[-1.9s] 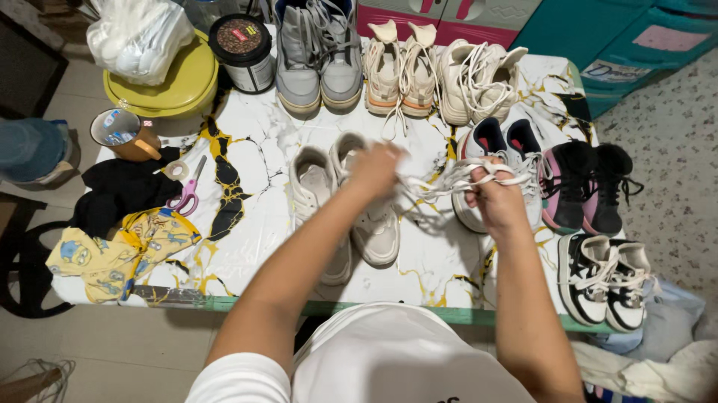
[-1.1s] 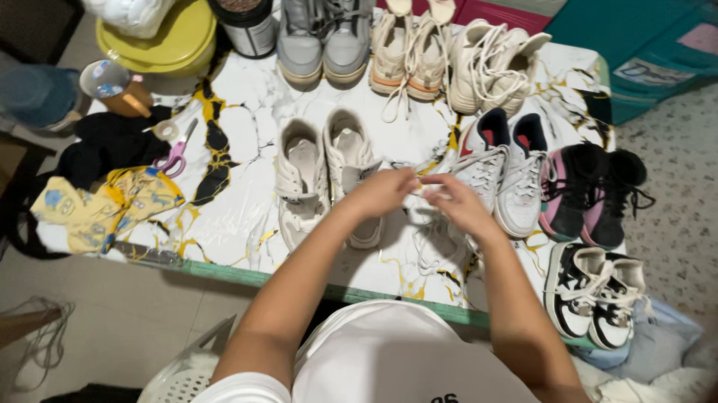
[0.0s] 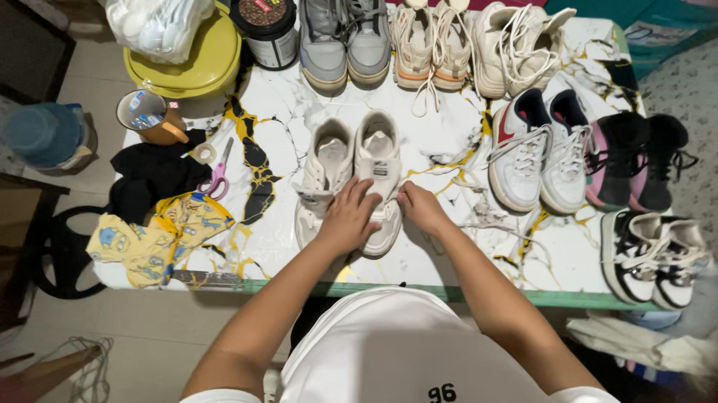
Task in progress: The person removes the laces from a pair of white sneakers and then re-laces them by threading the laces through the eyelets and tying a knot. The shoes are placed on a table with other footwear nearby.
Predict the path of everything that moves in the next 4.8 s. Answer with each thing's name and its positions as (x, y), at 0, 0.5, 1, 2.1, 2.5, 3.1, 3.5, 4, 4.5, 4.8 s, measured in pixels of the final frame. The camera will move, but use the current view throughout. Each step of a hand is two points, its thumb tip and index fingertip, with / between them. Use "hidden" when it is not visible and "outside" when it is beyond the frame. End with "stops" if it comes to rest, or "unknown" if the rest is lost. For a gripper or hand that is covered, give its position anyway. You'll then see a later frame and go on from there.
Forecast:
white sneaker with tongue label: (379, 179) (356, 198) (358, 182) (358, 188) (357, 182) (361, 182) (360, 182) (364, 187) (361, 182) (366, 181)
white shoelace: (449, 207) (449, 216) (434, 213) (448, 219) (435, 218) (440, 223) (436, 216) (436, 217) (396, 211) (288, 156)
left hand: (376, 224)/(379, 195) (363, 178)/(359, 169) (359, 151)/(361, 144) (367, 199)/(371, 182) (351, 212)/(364, 190) (345, 217)/(356, 199) (361, 225)/(356, 198) (358, 227)/(350, 208) (295, 152)/(308, 156) (245, 77)/(242, 58)
right hand: (399, 194)/(404, 192) (383, 157)/(382, 153) (405, 199)/(406, 201) (377, 219)/(383, 194) (371, 203)/(371, 195) (374, 205)/(371, 203) (373, 209)/(367, 204) (371, 220)/(370, 213) (355, 241)/(367, 179) (356, 241)/(360, 178)

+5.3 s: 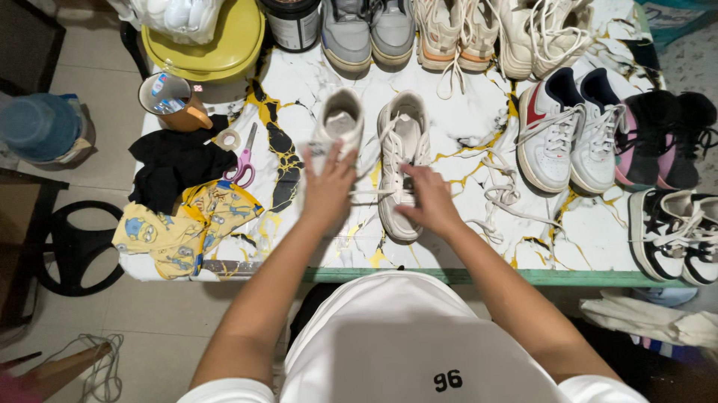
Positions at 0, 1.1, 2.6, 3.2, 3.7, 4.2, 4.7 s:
white sneaker with tongue label: (335, 151) (313, 160) stops
white shoelace: (370, 194) (386, 159) (413, 168) (395, 173) (406, 176) (418, 132) (426, 135)
left hand: (353, 198)/(356, 167) (394, 186)/(391, 177) (393, 188)/(385, 183) (364, 163)/(355, 162) (396, 172)/(388, 180) (422, 48)/(422, 61) (430, 36)/(440, 58)
right hand: (400, 212)/(405, 169) (441, 190)/(444, 209) (398, 197)/(439, 169) (415, 191)/(441, 180) (420, 174)/(417, 180) (439, 64)/(426, 74) (435, 51)/(423, 57)

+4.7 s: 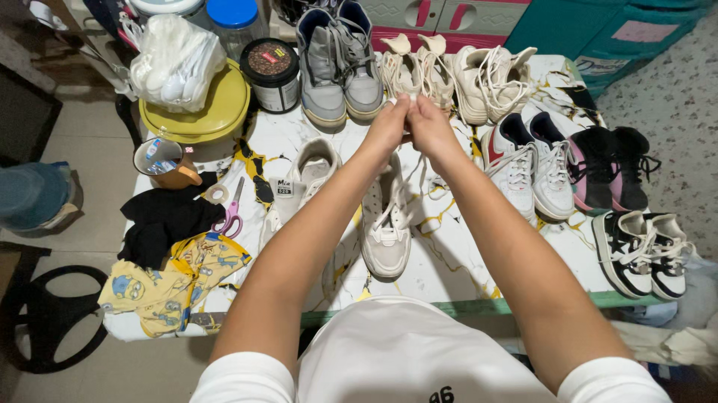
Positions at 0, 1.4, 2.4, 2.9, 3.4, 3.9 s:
white shoelace: (407, 174) (405, 182) (399, 192) (403, 198) (417, 201) (416, 205)
left hand: (404, 95)/(413, 111) (394, 153)/(404, 164) (411, 136)/(419, 148) (407, 149)/(415, 162) (421, 167)/(426, 183) (425, 174)/(423, 189)
right hand: (408, 105)/(399, 110) (416, 128)/(410, 138) (409, 230)/(411, 234) (400, 203)/(396, 214) (426, 157)/(413, 157) (432, 153)/(405, 160)

